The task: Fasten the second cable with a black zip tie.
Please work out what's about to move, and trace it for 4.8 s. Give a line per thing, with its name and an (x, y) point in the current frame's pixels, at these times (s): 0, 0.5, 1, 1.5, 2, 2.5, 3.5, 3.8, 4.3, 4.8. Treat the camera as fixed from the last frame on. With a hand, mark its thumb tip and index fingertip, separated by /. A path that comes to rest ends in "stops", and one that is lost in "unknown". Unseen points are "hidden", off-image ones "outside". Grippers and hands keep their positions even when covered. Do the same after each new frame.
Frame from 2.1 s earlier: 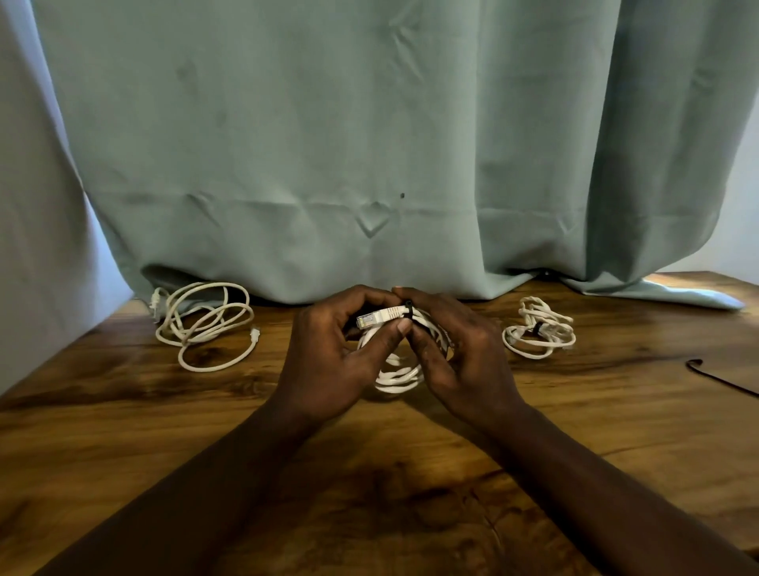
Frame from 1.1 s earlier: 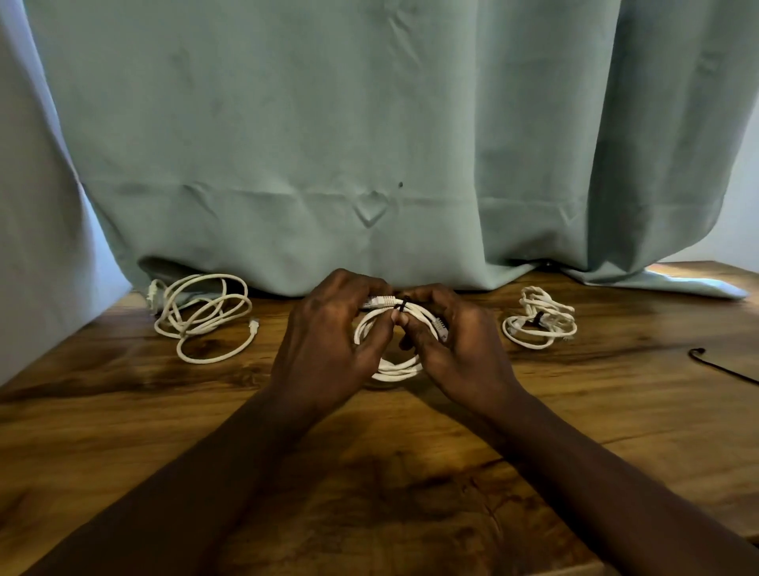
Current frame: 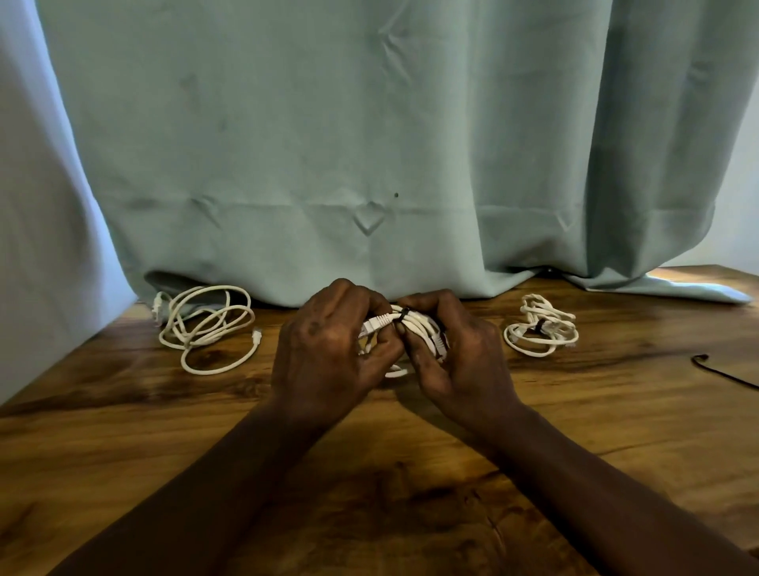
coiled white ethernet cable: (401, 338) (401, 348) (405, 352) (399, 373) (385, 386) (397, 382) (401, 384) (399, 381) (395, 381) (407, 367)
black zip tie: (402, 315) (399, 324) (403, 322) (397, 338) (378, 349) (394, 346) (393, 339) (397, 344) (384, 335) (406, 334)
left hand: (391, 324)/(380, 311) (393, 344)/(390, 325) (388, 320)/(393, 317) (378, 344)/(380, 342) (376, 317)/(377, 331) (386, 324)/(389, 320) (386, 328)/(391, 325) (381, 328)/(383, 318) (375, 320)/(377, 317) (371, 317)/(383, 315)
right hand: (406, 328)/(406, 299) (405, 336)/(403, 313) (399, 335)/(403, 316) (395, 351)/(394, 337) (376, 363)/(371, 351) (370, 360)/(380, 346) (398, 345)/(392, 347) (405, 337)/(387, 337) (393, 345)/(392, 336) (411, 323)/(403, 325)

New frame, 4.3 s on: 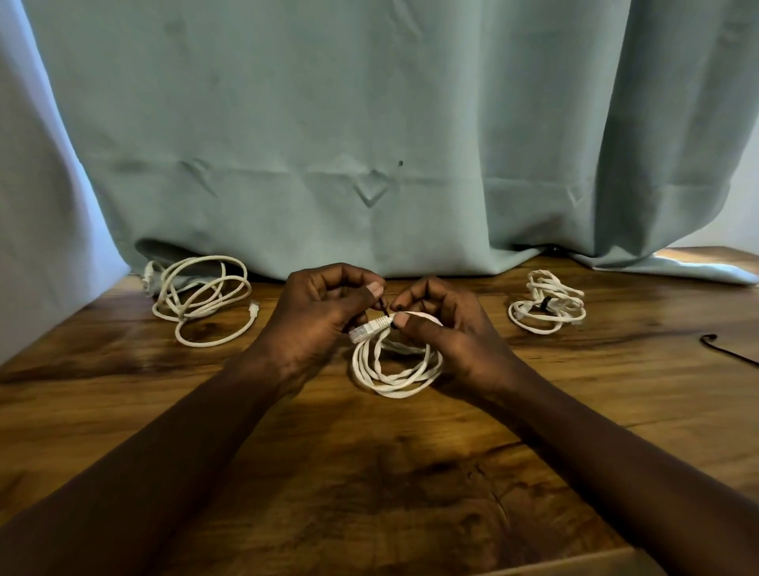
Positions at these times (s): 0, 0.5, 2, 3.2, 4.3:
coiled white ethernet cable: (397, 355) (410, 341) (383, 326) (384, 336) (379, 330)
black zip tie: (387, 308) (410, 308) (388, 289) (389, 297) (383, 300)
left hand: (377, 293)/(380, 289) (373, 289)/(386, 287) (378, 283)/(379, 270) (370, 309)/(372, 295) (384, 285)/(385, 283)
right hand: (396, 318)/(395, 309) (415, 296)/(407, 297) (391, 311)/(397, 289) (379, 321)/(398, 296) (393, 322)/(395, 297)

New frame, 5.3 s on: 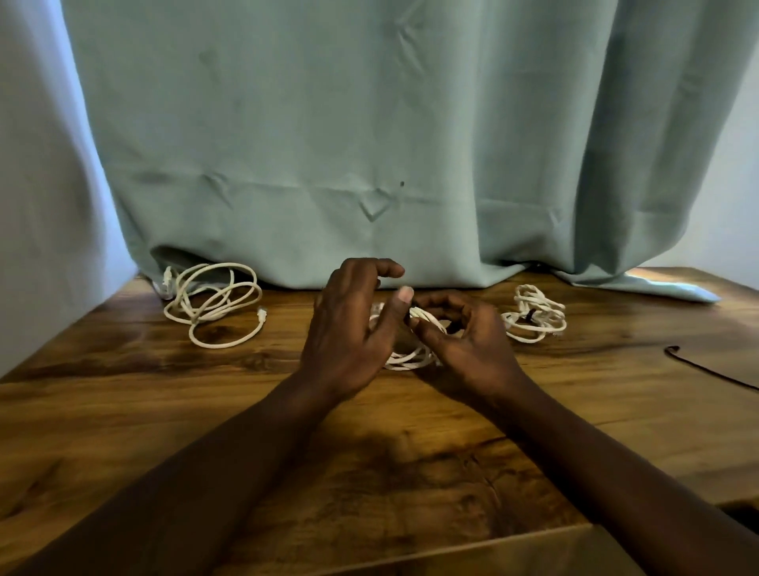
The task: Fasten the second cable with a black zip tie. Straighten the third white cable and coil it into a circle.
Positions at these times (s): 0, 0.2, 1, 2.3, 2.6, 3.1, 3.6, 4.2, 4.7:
coiled white ethernet cable: (409, 337) (480, 336) (615, 343) hidden hidden hidden (564, 337) stops
black zip tie: (409, 315) (471, 319) (621, 367) hidden hidden hidden hidden hidden hidden
loose white ethernet cable: (212, 302) (212, 302) (212, 302) (256, 301) (188, 259) (254, 255) (297, 279) (286, 290) (298, 316)
left hand: (404, 289)/(401, 271) (470, 344)/(466, 306) (478, 380)/(469, 363) (263, 275)/(256, 292) (239, 200)/(182, 224) (273, 244)/(249, 264) (325, 303)/(327, 293) (285, 293)/(280, 276) (304, 261)/(290, 276)
right hand: (409, 318)/(412, 301) (477, 335)/(481, 311) (631, 351)/(626, 338) (284, 271)/(282, 288) (348, 237)/(353, 252) (348, 225)/(340, 240) (325, 271)/(335, 303) (355, 255)/(361, 286) (301, 278)/(303, 297)

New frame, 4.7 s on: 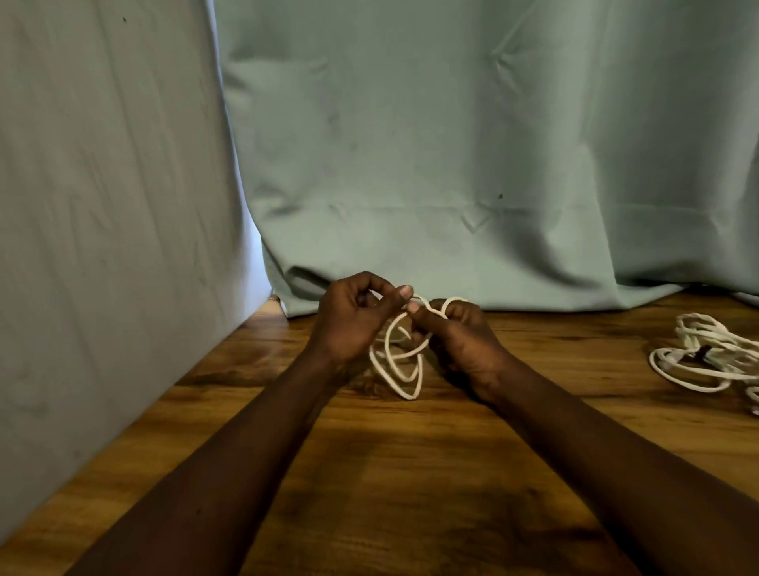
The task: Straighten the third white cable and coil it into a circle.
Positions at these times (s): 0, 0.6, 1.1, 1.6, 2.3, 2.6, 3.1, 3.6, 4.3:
loose white ethernet cable: (406, 342) (405, 332) (439, 346) (441, 336) (388, 321) (440, 322) (422, 330) (411, 315) (399, 317)
left hand: (413, 287)/(397, 301) (375, 272)/(347, 277) (423, 313)/(404, 300) (424, 287)/(416, 316) (263, 256)/(283, 258) (274, 268)/(275, 282) (416, 334)/(420, 289) (388, 269)/(400, 283) (423, 323)/(413, 297)
right hand: (409, 304)/(411, 324) (422, 300)/(428, 286) (445, 274)/(458, 317) (443, 285)/(453, 311) (430, 302)/(465, 337) (505, 274)/(505, 316) (439, 296)/(434, 312) (448, 268)/(428, 285) (421, 295)/(421, 316)

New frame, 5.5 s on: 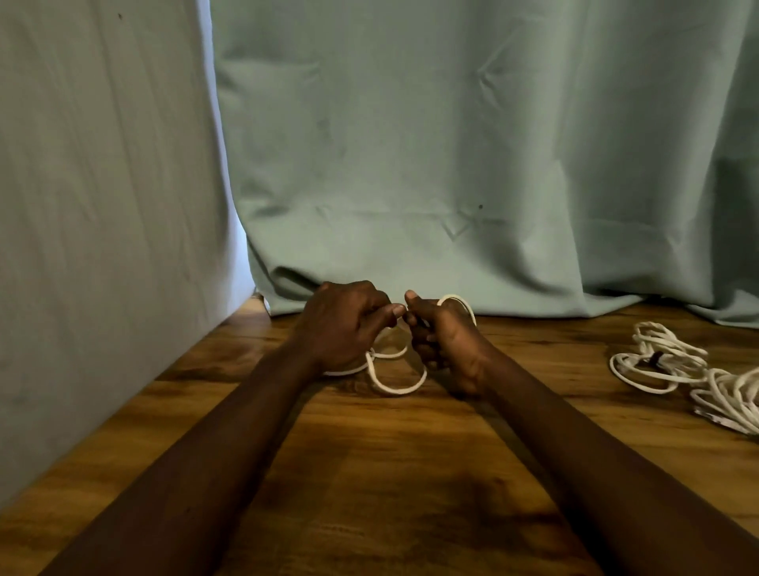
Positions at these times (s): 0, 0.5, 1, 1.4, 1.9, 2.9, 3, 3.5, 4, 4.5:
loose white ethernet cable: (395, 352) (372, 342) (362, 349) (404, 332) (427, 328) (443, 368) (436, 353) (403, 294) (392, 337) (399, 343)
left hand: (401, 304)/(392, 316) (402, 295)/(371, 322) (381, 306)/(376, 319) (408, 352)/(409, 292) (364, 319)/(366, 299) (405, 312)/(414, 312) (395, 299)/(402, 300) (329, 265)/(336, 261) (355, 326)/(378, 299) (375, 344)/(371, 323)
right hand: (407, 290)/(412, 324) (403, 258)/(424, 322) (376, 274)/(412, 319) (448, 258)/(421, 273) (443, 293)/(451, 268) (462, 259)/(450, 293) (461, 259)/(439, 288) (458, 279)/(442, 306) (420, 310)/(410, 340) (401, 319)/(399, 343)

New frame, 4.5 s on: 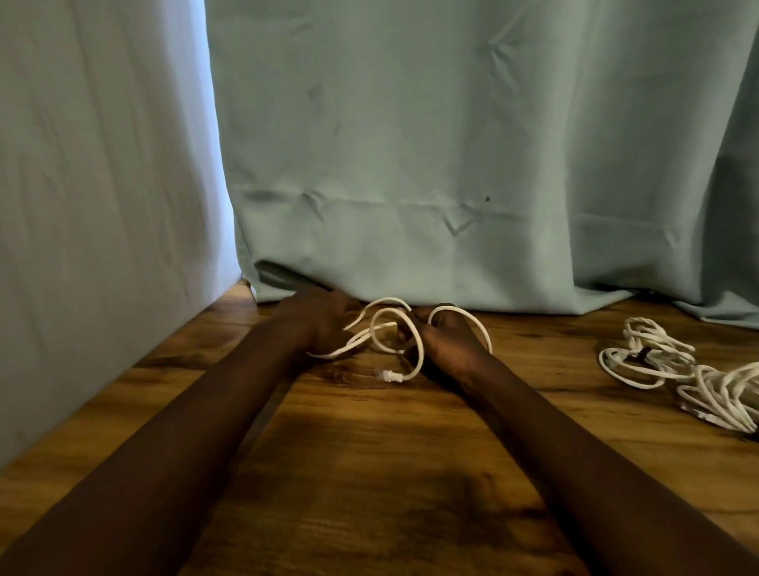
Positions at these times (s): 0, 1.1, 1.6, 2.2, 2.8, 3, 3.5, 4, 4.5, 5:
loose white ethernet cable: (389, 333) (348, 291) (362, 310) (324, 319) (309, 314) (335, 290) (365, 282) (397, 304) (369, 311) (381, 321)
left hand: (364, 334)/(360, 312) (223, 289)/(231, 294) (272, 313)/(274, 332) (285, 312)/(282, 333) (236, 290)/(248, 308) (205, 283)/(200, 291) (159, 192)/(148, 188) (284, 236)/(277, 230) (399, 243)/(363, 287) (370, 301)/(349, 308)
right hand: (391, 308)/(389, 333) (486, 290)/(465, 303) (490, 248)/(473, 259) (389, 315)/(359, 286) (342, 316)/(332, 305) (410, 291)/(404, 288) (475, 293)/(478, 291) (436, 291)/(436, 297) (409, 313)/(396, 309) (447, 284)/(445, 308)

